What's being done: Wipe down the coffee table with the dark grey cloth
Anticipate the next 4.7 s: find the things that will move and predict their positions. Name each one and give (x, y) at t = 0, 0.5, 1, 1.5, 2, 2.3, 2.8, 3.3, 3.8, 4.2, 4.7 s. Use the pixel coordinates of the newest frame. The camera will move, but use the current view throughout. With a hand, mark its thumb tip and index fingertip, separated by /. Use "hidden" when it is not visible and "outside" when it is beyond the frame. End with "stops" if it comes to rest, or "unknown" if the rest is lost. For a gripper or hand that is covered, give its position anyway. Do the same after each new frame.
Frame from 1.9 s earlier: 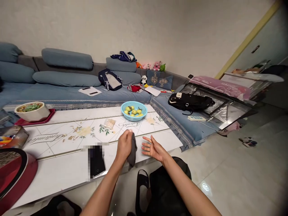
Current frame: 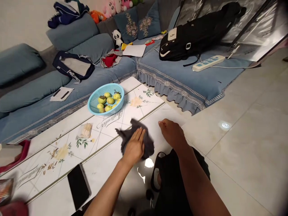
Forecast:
dark grey cloth: (136, 138) (117, 150) (118, 156) (138, 136) (143, 122) (122, 150) (133, 148) (145, 137) (132, 141) (135, 137) (135, 135)
left hand: (142, 142)/(145, 130) (126, 153)/(126, 139) (127, 160)/(128, 145) (145, 146)/(144, 133) (153, 129)/(150, 118) (129, 153)/(123, 140) (136, 160)/(134, 146) (148, 146)/(148, 135) (139, 146)/(139, 136) (139, 134)/(140, 126) (138, 132)/(140, 126)

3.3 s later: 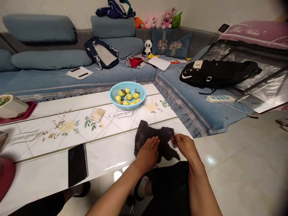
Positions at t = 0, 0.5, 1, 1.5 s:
dark grey cloth: (154, 140) (142, 140) (145, 137) (144, 135)
left hand: (156, 150)/(157, 139) (147, 147)/(149, 137) (150, 136)/(152, 129) (149, 133)/(151, 129)

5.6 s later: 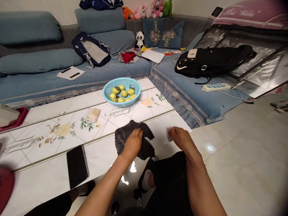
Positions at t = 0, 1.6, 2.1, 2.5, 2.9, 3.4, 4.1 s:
dark grey cloth: (133, 139) (135, 138) (123, 132) (144, 130) (116, 139) (115, 152) (112, 160)
black smartphone: (77, 166) (77, 166) (77, 166) (77, 166) (77, 166) (74, 164) (55, 168)
left hand: (139, 138)/(143, 134) (140, 137)/(145, 131) (137, 129)/(134, 121) (149, 131)/(146, 123) (120, 145)/(119, 135) (85, 165)/(62, 164) (65, 166)/(37, 166)

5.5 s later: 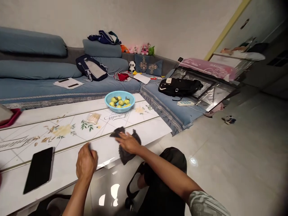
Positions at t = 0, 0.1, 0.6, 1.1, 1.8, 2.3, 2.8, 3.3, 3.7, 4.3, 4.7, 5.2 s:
dark grey cloth: (126, 144) (145, 137) (148, 136) (147, 114) (158, 129) (142, 115) (159, 119) (131, 109) (150, 117) (147, 119) (139, 98) (135, 113)
blue plastic basket of fruit: (120, 101) (120, 101) (120, 101) (120, 101) (116, 101) (93, 105) stops
left hand: (93, 149)/(89, 142) (92, 149)/(89, 142) (123, 135)/(125, 129) (128, 130)/(128, 126) (115, 107)/(112, 107) (96, 113)/(92, 111) (122, 130)/(121, 125) stops
right hand: (121, 143)/(116, 137) (138, 133)/(136, 128) (140, 136)/(137, 129) (142, 112)/(142, 108) (149, 128)/(148, 120) (135, 114)/(135, 109) (154, 114)/(154, 111) (126, 108)/(125, 105) (145, 114)/(144, 110) (141, 117)/(139, 113) (138, 96)/(139, 94) (130, 112)/(127, 109)

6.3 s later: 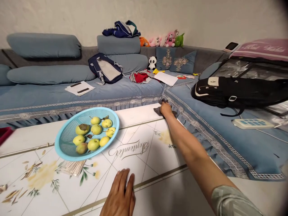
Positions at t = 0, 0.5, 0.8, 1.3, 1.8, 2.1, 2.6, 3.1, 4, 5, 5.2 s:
dark grey cloth: (165, 110) (140, 113) (166, 112) (220, 185) (163, 109) (133, 125) (164, 116) (150, 113) (159, 109) (205, 168) (230, 202)
left hand: (131, 191)/(135, 175) (129, 193)/(135, 175) (131, 192)/(135, 176) (131, 194)/(134, 178) (131, 191)/(134, 175) (130, 192)/(134, 175) (131, 191)/(134, 175) (129, 191)/(134, 175) (129, 191)/(135, 174) (132, 195)/(134, 179) (130, 198)/(133, 180)
right hand: (159, 105)/(159, 102) (136, 111)/(134, 107) (164, 108)/(165, 104) (208, 168)/(204, 155) (149, 106)/(151, 102) (128, 124)/(125, 118) (158, 111)/(157, 107) (145, 110)/(143, 106) (152, 106)/(152, 103) (204, 158)/(201, 147) (227, 191)/(219, 173)

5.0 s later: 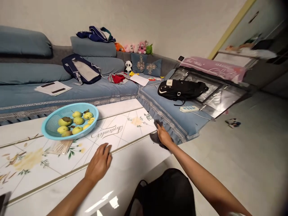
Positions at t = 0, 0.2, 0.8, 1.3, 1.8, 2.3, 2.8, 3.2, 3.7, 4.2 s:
dark grey cloth: (159, 136) (168, 148) (211, 161) (216, 209) (197, 125) (147, 133) (133, 132) (214, 162) (197, 158) (199, 152)
right hand: (158, 130)/(158, 124) (166, 142)/(165, 136) (221, 145)/(225, 151) (210, 167)/(210, 173) (208, 118)/(195, 111) (140, 133)/(149, 126) (128, 138)/(127, 132) (212, 150)/(211, 154) (206, 151)/(209, 157) (211, 141)/(211, 148)

